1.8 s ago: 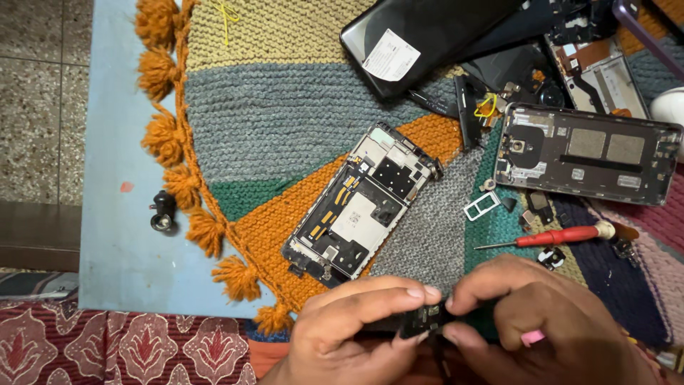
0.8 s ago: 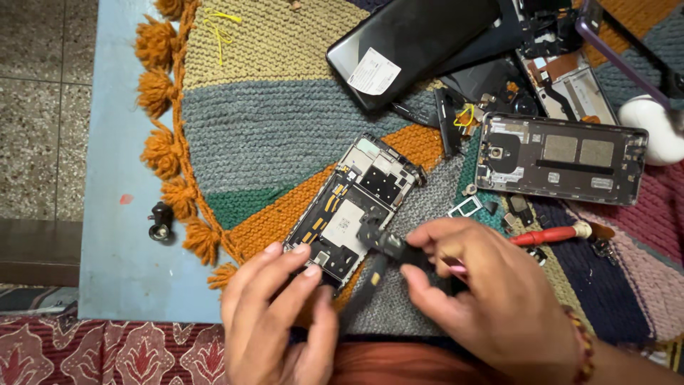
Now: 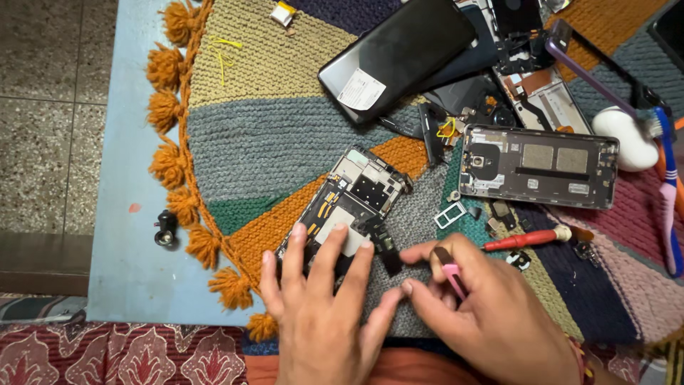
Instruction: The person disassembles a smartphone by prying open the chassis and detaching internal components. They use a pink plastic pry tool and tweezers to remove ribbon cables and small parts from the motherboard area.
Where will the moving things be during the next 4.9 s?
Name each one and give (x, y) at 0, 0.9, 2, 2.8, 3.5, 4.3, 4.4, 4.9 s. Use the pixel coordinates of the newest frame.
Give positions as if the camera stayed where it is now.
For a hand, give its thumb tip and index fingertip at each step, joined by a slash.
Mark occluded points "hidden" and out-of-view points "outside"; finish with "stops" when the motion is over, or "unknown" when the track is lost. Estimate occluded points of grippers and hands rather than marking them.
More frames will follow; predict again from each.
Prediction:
pink utility knife: (454, 278) (478, 300) (496, 349) (570, 327) (457, 350) (439, 346) stops
narrow black circuit board module: (383, 245) (385, 246) (396, 266) (405, 268) stops
black ribbon cable with small connector board: hidden (334, 227) (358, 228) (366, 231) stops
left hand: (397, 292)/(365, 247) (381, 297)/(389, 273) (388, 304)/(384, 292) (397, 304)/(393, 294) (399, 308)/(395, 300) (397, 310)/(393, 299) stops
right hand: (411, 295)/(420, 265) (451, 312)/(442, 260) (491, 335)/(470, 300) (500, 305)/(514, 291) (437, 341)/(446, 335) (425, 345)/(430, 346) (423, 343)/(430, 345) (422, 343)/(425, 342)

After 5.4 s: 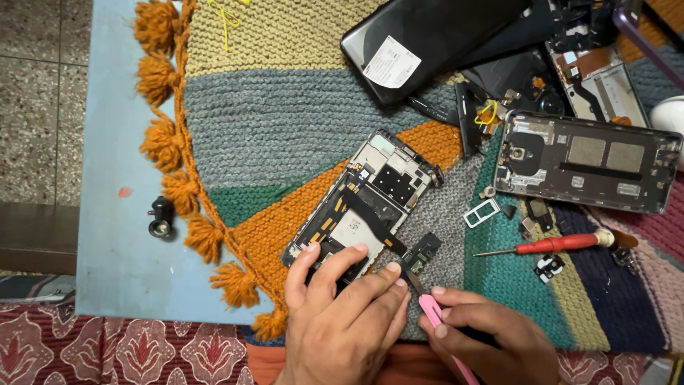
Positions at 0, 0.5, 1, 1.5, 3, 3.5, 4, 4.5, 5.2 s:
pink utility knife: (449, 342) (440, 335) (437, 334) (437, 332) (468, 302) (462, 302) (466, 300) (467, 307) (555, 324)
left hand: (403, 300)/(400, 289) (404, 298)/(399, 289) (403, 300)/(401, 286) (404, 297)/(401, 283) (402, 296)/(404, 279) (401, 298)/(403, 279) (402, 293)/(405, 277) (404, 292)/(406, 276) (403, 297)/(406, 281)
right hand: (435, 333)/(440, 329) (421, 332)/(430, 331) (413, 337)/(420, 341) (414, 331)/(419, 333) (428, 277)/(433, 255) (424, 273)/(433, 255) (422, 279)/(434, 257) (425, 285)/(430, 267) (478, 294)/(497, 288)

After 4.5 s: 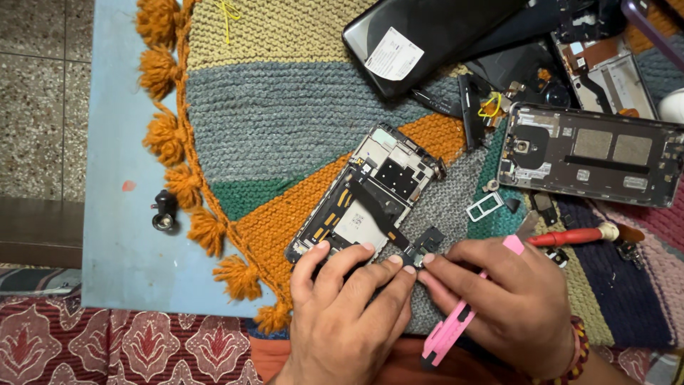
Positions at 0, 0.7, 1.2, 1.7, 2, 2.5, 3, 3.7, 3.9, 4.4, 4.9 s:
pink utility knife: (470, 302) (559, 320) (521, 326) (515, 328) (508, 333) (485, 340) (518, 329) (496, 324) (484, 317) (494, 316) (484, 319)
black ribbon cable with small connector board: (379, 217) (376, 217) (379, 218) (381, 219) (381, 219) (384, 217) (380, 222) (383, 223) (383, 221) (370, 239) (375, 233)
right hand: (428, 280)/(433, 262) (482, 289)/(500, 283) (457, 292)/(478, 291) (455, 304)/(481, 289) (453, 301)/(482, 289) (444, 311)/(466, 299) (464, 310)/(485, 295) (434, 294)/(467, 287) (425, 281)/(460, 280) (431, 280)/(474, 286) (429, 275)/(464, 287)

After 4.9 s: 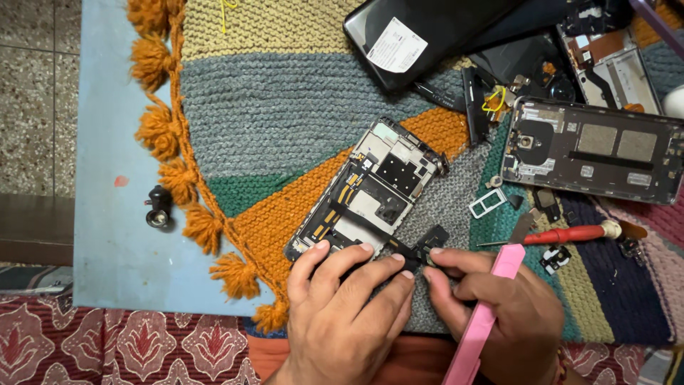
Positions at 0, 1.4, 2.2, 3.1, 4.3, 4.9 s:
pink utility knife: (483, 315) (541, 297) (501, 310) (518, 288) (553, 302) (555, 311)
black ribbon cable with small connector board: (373, 229) (397, 227) (349, 262) (282, 247) stops
left hand: (407, 288)/(409, 276) (410, 284)/(406, 274) (362, 302)/(349, 293) (358, 299)/(358, 285) (408, 277)/(394, 254) (405, 284)/(398, 270)
right hand: (427, 271)/(463, 283) (475, 258)/(514, 256) (428, 289)/(475, 298) (458, 256)/(497, 266) (578, 321)/(509, 258) (531, 301)/(511, 256)

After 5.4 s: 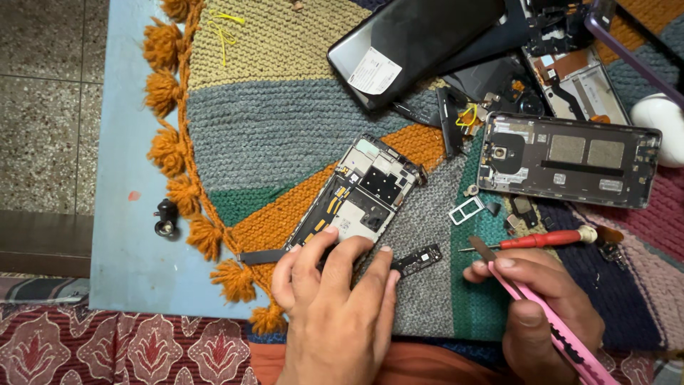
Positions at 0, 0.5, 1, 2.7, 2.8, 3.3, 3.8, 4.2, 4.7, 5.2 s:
pink utility knife: (550, 321) (538, 320) (534, 318) (529, 321) (526, 320) (509, 328) (479, 349) stops
left hand: (393, 280)/(385, 252) (407, 286)/(392, 257) (404, 285)/(392, 257) (328, 331)/(319, 329) (333, 330)/(324, 327) (398, 310)/(390, 286) (402, 289)/(395, 266) stops
right hand: (525, 308)/(504, 264) (499, 292)/(513, 270) (489, 290)/(502, 269) (484, 293)/(494, 271) (485, 293)/(494, 273) (470, 304)/(485, 293) (444, 340)/(452, 332) (445, 338)/(452, 331) stops

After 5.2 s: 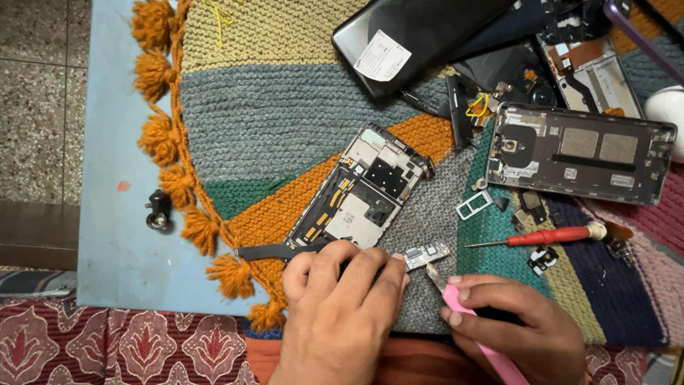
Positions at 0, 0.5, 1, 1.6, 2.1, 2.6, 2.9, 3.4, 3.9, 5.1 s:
pink utility knife: (481, 340) (481, 341) (482, 341) (479, 342) (473, 341) (469, 339) (473, 337) (511, 337) (525, 334) (577, 213)
black ribbon cable with small connector board: (284, 251) (284, 251) (284, 251) (284, 251) (284, 251) (284, 251) (284, 251) (284, 251) (284, 251) (307, 245)
left hand: (402, 279)/(399, 258) (402, 279)/(398, 258) (403, 280)/(399, 259) (402, 282)/(400, 258) (402, 283)/(399, 258) (400, 285)/(399, 257) (398, 286)/(400, 258) (407, 282)/(402, 260) (408, 284)/(403, 263) (347, 265)/(337, 236)
right hand: (445, 329)/(450, 321) (447, 329)/(450, 322) (450, 331)/(451, 324) (445, 327)/(448, 325) (441, 324)/(441, 319) (441, 328)/(444, 323) (448, 327)/(447, 319) (466, 307)/(495, 302) (482, 309)/(505, 299) (562, 236)/(578, 215)

